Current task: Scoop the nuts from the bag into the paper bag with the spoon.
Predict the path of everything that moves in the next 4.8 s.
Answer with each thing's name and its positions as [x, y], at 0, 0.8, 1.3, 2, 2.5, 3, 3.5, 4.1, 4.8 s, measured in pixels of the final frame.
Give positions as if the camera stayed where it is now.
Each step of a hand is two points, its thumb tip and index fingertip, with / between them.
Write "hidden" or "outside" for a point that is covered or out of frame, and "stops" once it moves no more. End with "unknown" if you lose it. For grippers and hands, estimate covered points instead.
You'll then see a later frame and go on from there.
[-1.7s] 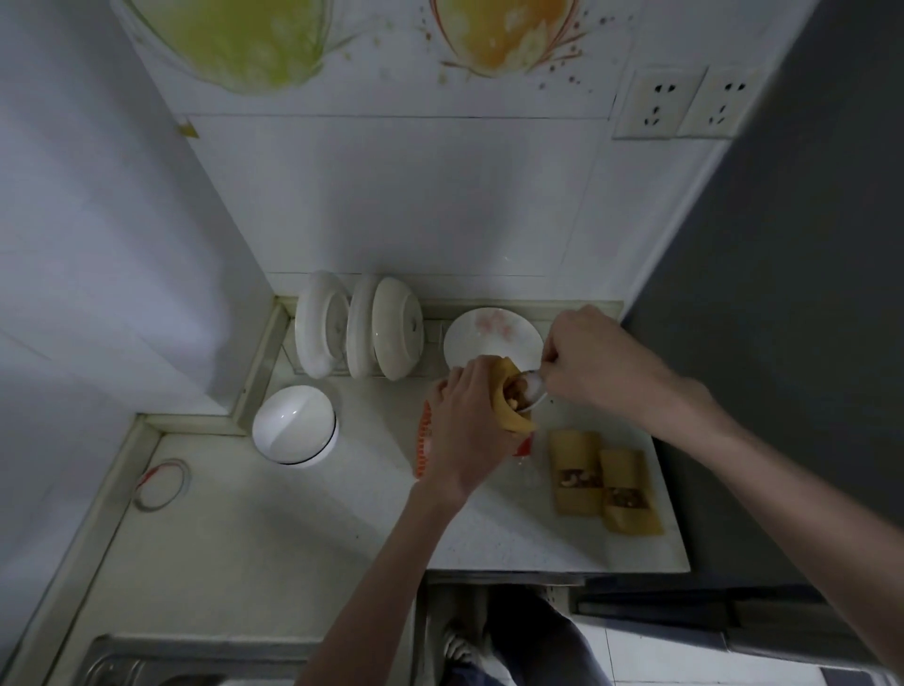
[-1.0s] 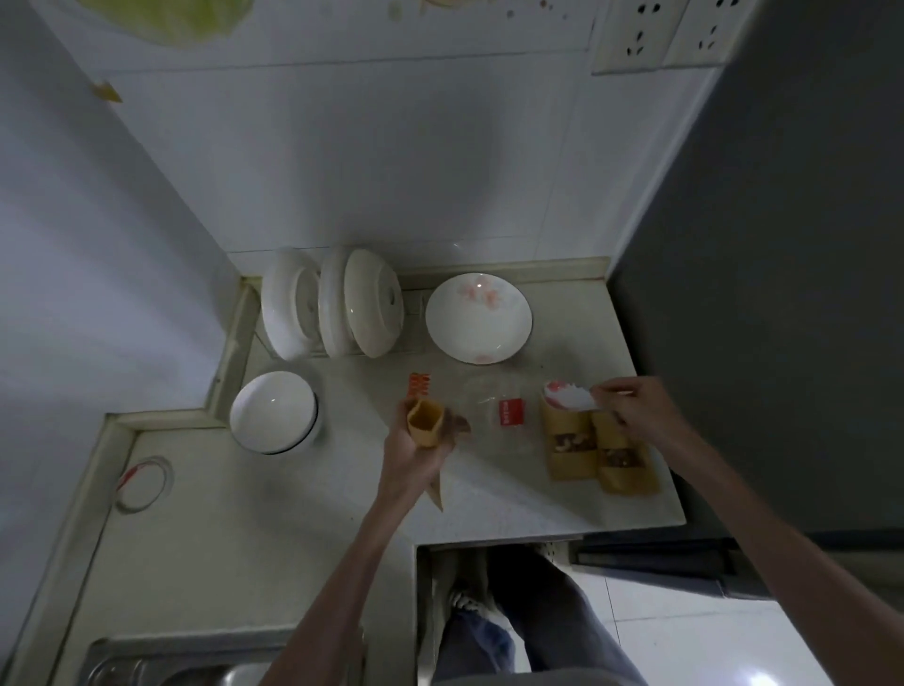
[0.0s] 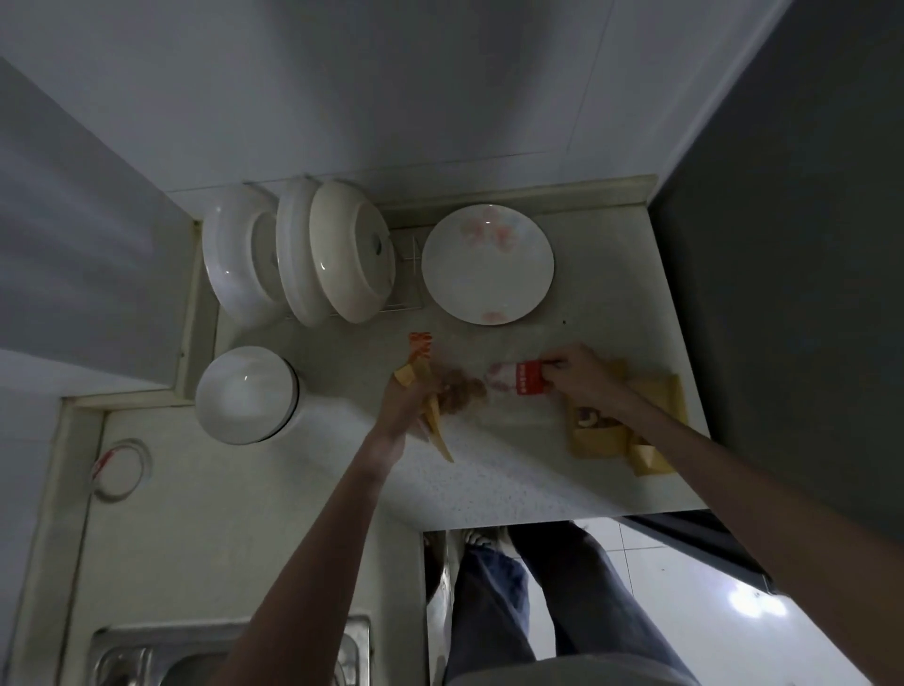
white spoon with red pattern: [517, 375] [497, 402] [477, 394] [468, 392] [495, 387] [554, 396] [610, 393] [604, 348] [421, 437]
brown paper pouch with window: [427, 403] [439, 415] [435, 420] [425, 423] [427, 423] [425, 420] [421, 409] [479, 372] [405, 415]
clear plastic nut bag with red label: [477, 380] [491, 392] [480, 394] [470, 398] [478, 400] [488, 399] [494, 392] stops
left hand: [448, 376]/[446, 383] [451, 413]/[459, 391] [439, 412]/[445, 389] [425, 404]/[434, 393] [426, 407]/[431, 392] [422, 409]/[422, 396] [417, 398]/[418, 390] [511, 412]/[479, 343] [454, 443]/[387, 367]
right hand: [542, 369]/[529, 372] [537, 398]/[531, 406] [515, 392]/[509, 410] [514, 388]/[491, 395] [512, 386]/[503, 388] [566, 398]/[556, 394] [620, 396]/[612, 389] [650, 346]/[623, 336] [480, 397]/[497, 431]

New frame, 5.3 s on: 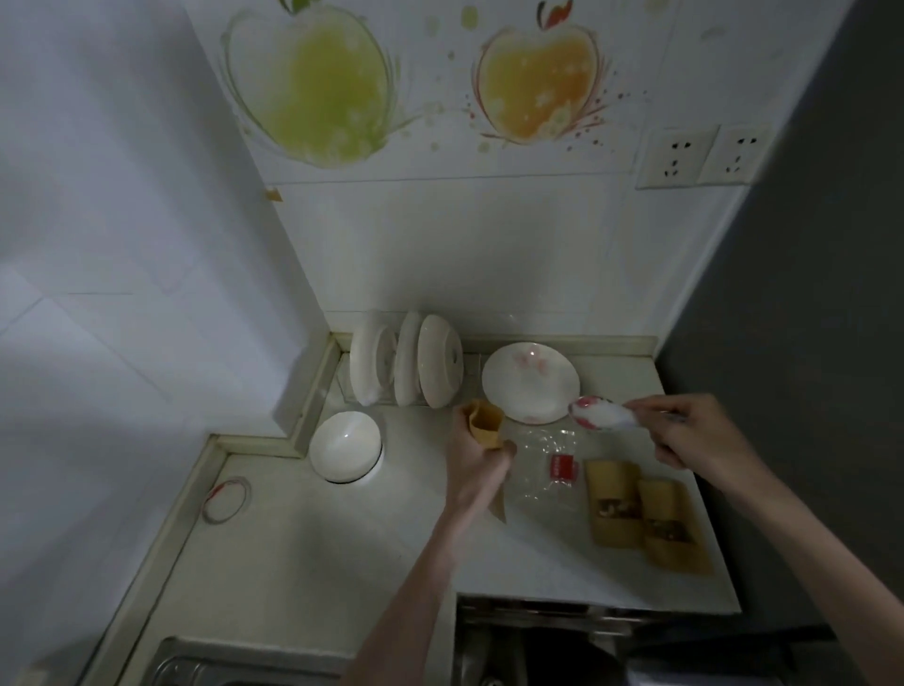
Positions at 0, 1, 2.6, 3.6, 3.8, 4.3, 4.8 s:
white spoon with red pattern: [610, 414] [588, 460] [513, 466] [495, 450] [510, 438] [565, 453] [616, 455]
brown paper pouch with window: [487, 440] [460, 480] [473, 478] [467, 476] [468, 476] [469, 475] [467, 482]
clear plastic nut bag with red label: [533, 465] [533, 465] [513, 446] [505, 437] [510, 431] [519, 433] [532, 455]
left hand: [510, 448]/[495, 415] [482, 464]/[465, 455] [490, 469]/[490, 468] [475, 464]/[477, 462] stops
right hand: [636, 408]/[617, 405] [596, 459]/[594, 471] [546, 468]/[542, 469] [522, 449]/[517, 447] [524, 442]/[523, 441] [576, 455]/[570, 451] [629, 460]/[621, 457]

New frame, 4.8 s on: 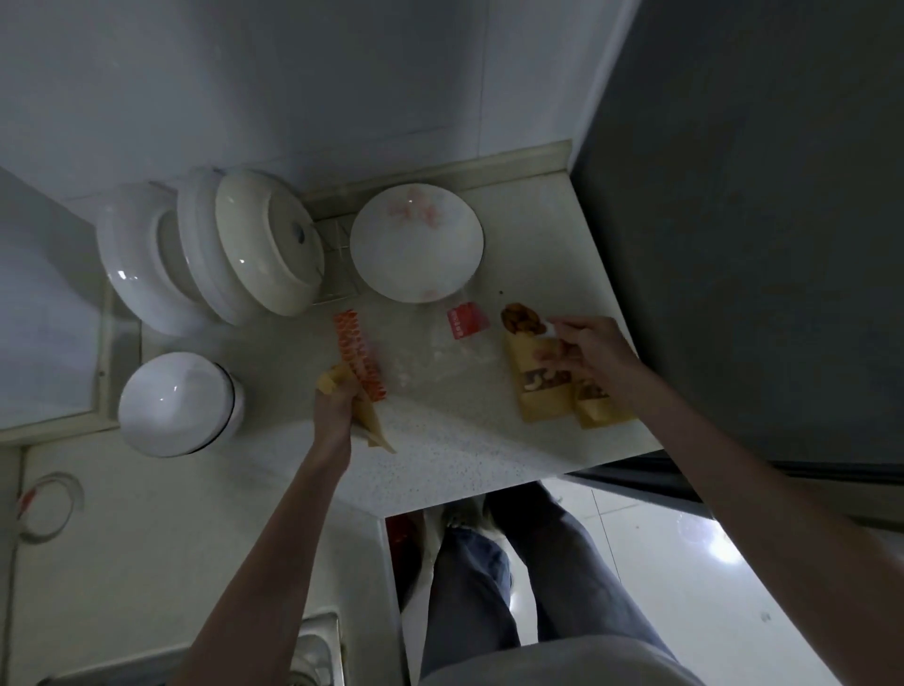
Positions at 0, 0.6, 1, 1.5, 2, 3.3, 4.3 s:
white spoon with red pattern: [537, 324] [468, 317] [361, 382] [421, 314] [557, 364] [481, 362] [415, 373]
brown paper pouch with window: [359, 407] [383, 365] [354, 385] [341, 419] [349, 449] [371, 406] [376, 418]
clear plastic nut bag with red label: [412, 339] [412, 339] [412, 339] [412, 339] [412, 339] [440, 348] [404, 356]
left hand: [362, 381]/[369, 376] [418, 393]/[372, 330] [376, 400]/[332, 350] [391, 432]/[328, 384] [373, 454]/[348, 414] [389, 397]/[368, 362] [389, 408]/[381, 382]
right hand: [553, 328]/[543, 323] [507, 298]/[484, 303] [388, 348]/[430, 365] [471, 296]/[445, 296] [578, 352]/[566, 355] [513, 361]/[501, 368] [439, 363]/[442, 375]

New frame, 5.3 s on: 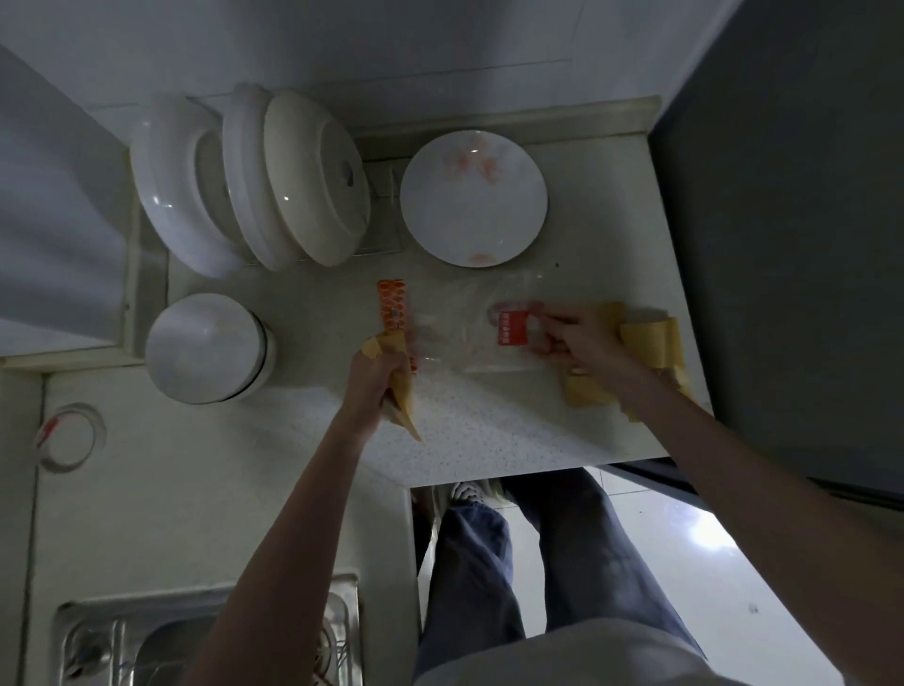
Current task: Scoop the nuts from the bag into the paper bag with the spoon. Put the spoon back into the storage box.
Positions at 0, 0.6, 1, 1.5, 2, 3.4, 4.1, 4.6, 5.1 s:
white spoon with red pattern: [520, 318] [592, 332] [514, 378] [483, 420] [558, 365] [576, 407] [518, 419] [463, 540] outside
brown paper pouch with window: [395, 380] [433, 380] [458, 393] [440, 420] [455, 417] [494, 405] stops
left hand: [407, 365]/[411, 352] [452, 404]/[449, 351] [486, 399]/[463, 369] [456, 441]/[435, 401] [483, 427]/[465, 388] [461, 346]/[434, 319] [369, 449]/[346, 404] outside outside
right hand: [541, 320]/[533, 317] [626, 332]/[609, 326] [553, 354]/[540, 379] [530, 394]/[546, 430] [599, 358]/[582, 340] [604, 404]/[583, 396] [547, 410]/[531, 407] [489, 517]/[515, 543] outside

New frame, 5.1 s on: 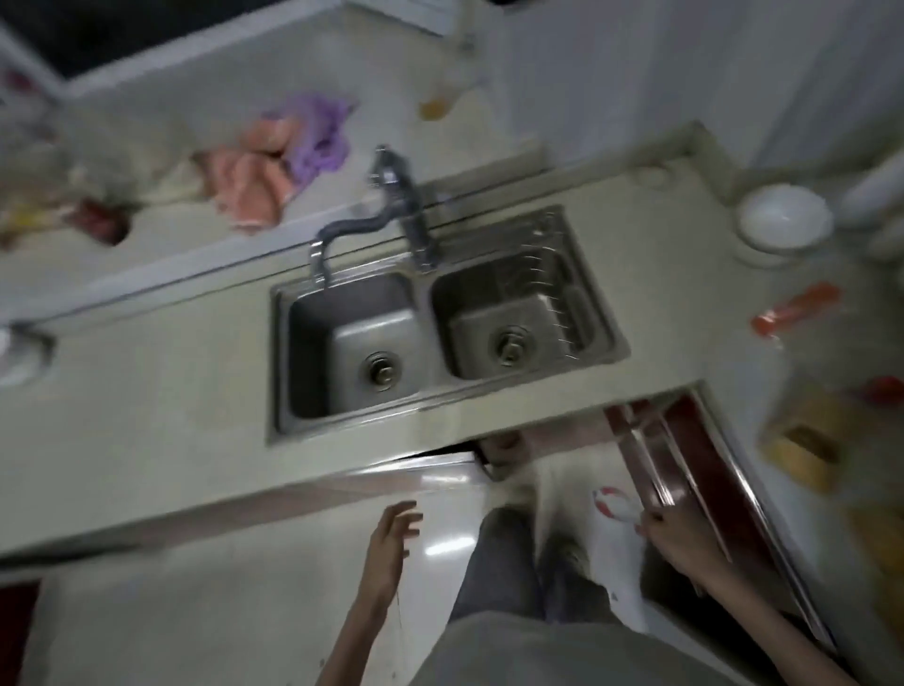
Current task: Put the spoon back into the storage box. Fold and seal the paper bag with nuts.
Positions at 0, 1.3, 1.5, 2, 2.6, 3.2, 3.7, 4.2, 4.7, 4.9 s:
white spoon with red pattern: [619, 506] [176, 663] [66, 666] outside outside outside outside outside hidden hidden
left hand: [403, 517]/[418, 509] outside outside outside outside outside outside outside outside outside
right hand: [644, 523]/[649, 544] outside outside outside outside outside outside outside outside outside

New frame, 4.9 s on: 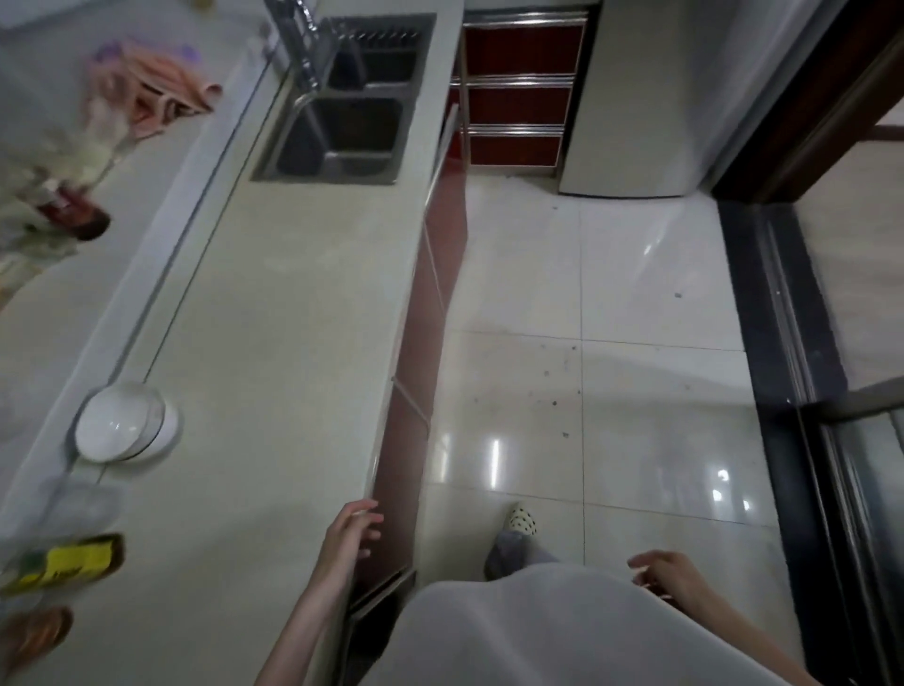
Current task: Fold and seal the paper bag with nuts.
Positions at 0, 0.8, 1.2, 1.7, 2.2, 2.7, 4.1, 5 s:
left hand: [370, 519]/[379, 509] [453, 294]/[464, 288] [490, 176]/[499, 174] [500, 123]/[507, 120] [478, 30]/[478, 29] outside outside outside
right hand: [653, 578]/[634, 579] [648, 306]/[631, 305] [675, 273]/[657, 273] [662, 89]/[644, 89] [603, 34]/[589, 40] outside outside outside

